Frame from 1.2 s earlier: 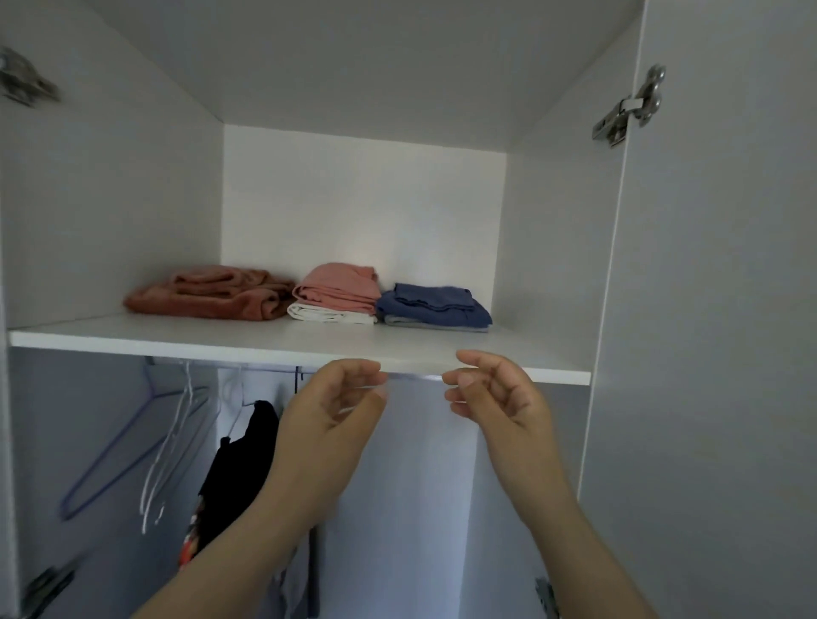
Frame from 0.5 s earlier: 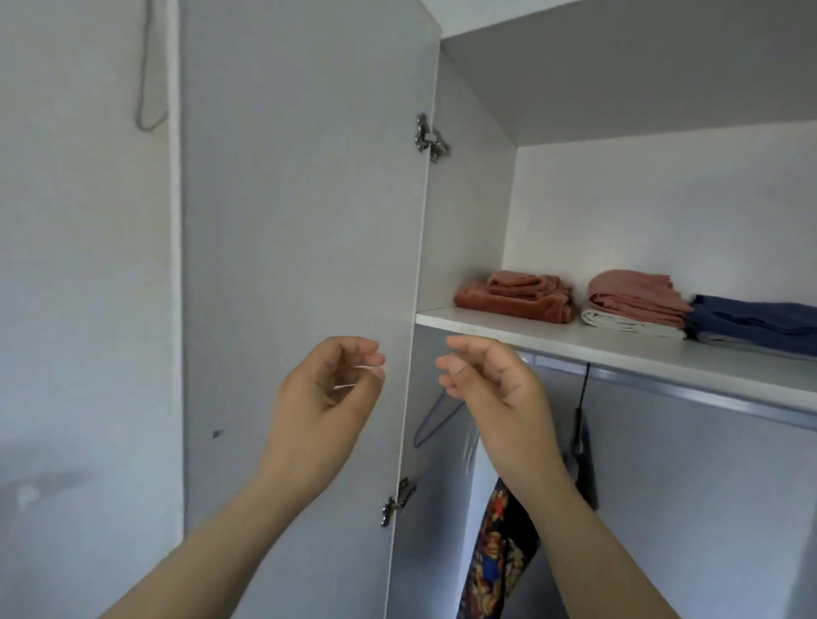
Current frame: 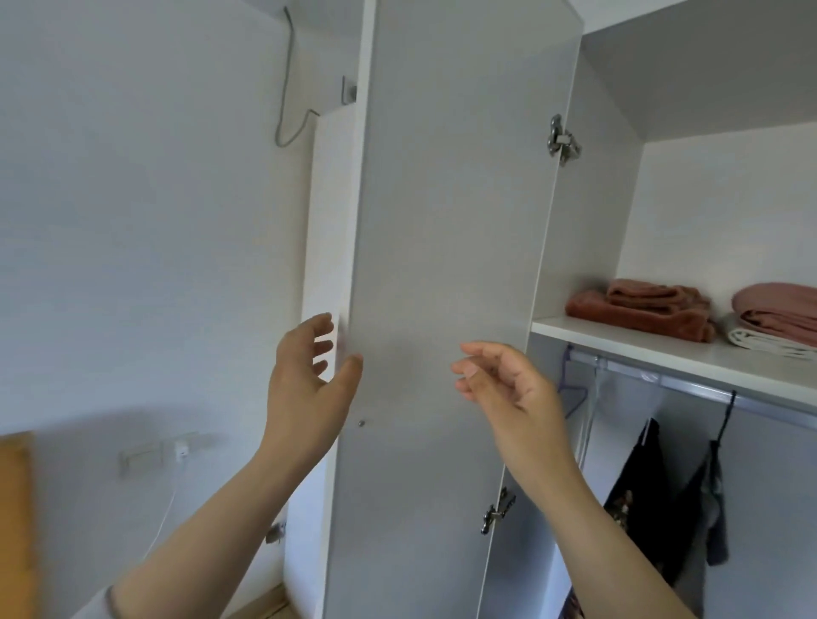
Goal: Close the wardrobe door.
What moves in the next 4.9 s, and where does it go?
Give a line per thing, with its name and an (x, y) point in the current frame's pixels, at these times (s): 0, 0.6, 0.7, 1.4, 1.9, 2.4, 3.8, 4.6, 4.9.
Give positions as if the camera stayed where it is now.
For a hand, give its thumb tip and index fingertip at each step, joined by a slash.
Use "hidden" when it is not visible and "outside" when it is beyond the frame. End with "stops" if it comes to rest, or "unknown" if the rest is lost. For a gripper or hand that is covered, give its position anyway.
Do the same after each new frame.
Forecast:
white wardrobe door: (440, 306) (449, 319) (461, 319) (601, 341) (656, 342) (640, 336) (635, 354) stops
left hand: (351, 353)/(332, 315) (371, 350)/(373, 357) (390, 354)/(389, 367) (679, 426)/(640, 371) (802, 460)/(793, 386) (796, 445)/(802, 376) unknown
right hand: (464, 369)/(460, 352) (491, 377)/(486, 360) (509, 379)/(505, 362) (779, 431)/(771, 405) outside outside unknown

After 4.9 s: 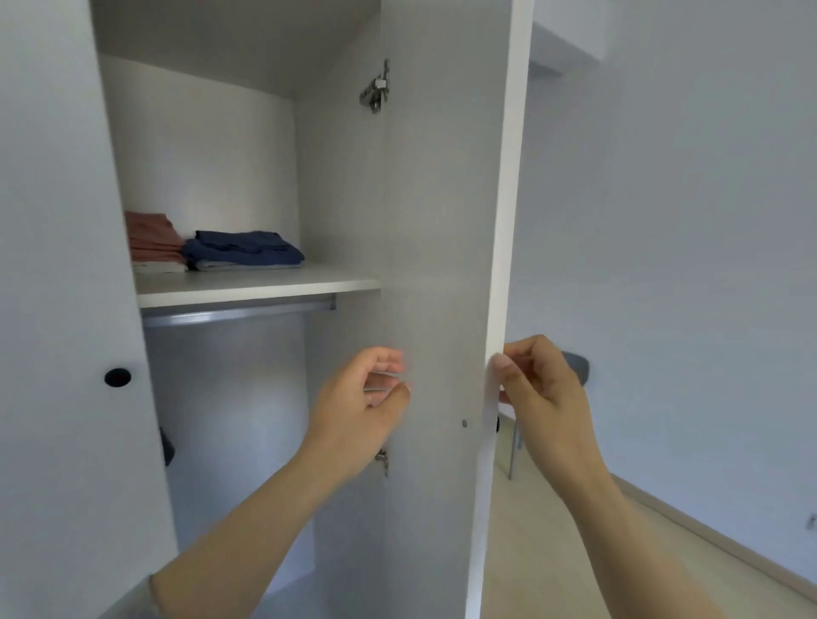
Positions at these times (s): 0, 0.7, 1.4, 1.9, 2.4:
white wardrobe door: (440, 306) (323, 288) (294, 269) (290, 267) (296, 271)
left hand: (403, 384)/(408, 361) (131, 391)/(130, 366) (50, 394)/(45, 370) (63, 391)/(59, 368) (67, 392)/(61, 366)
right hand: (500, 355)/(497, 366) (209, 357)/(229, 371) (148, 342)/(154, 339) (144, 334)/(148, 325) (133, 335)/(151, 322)

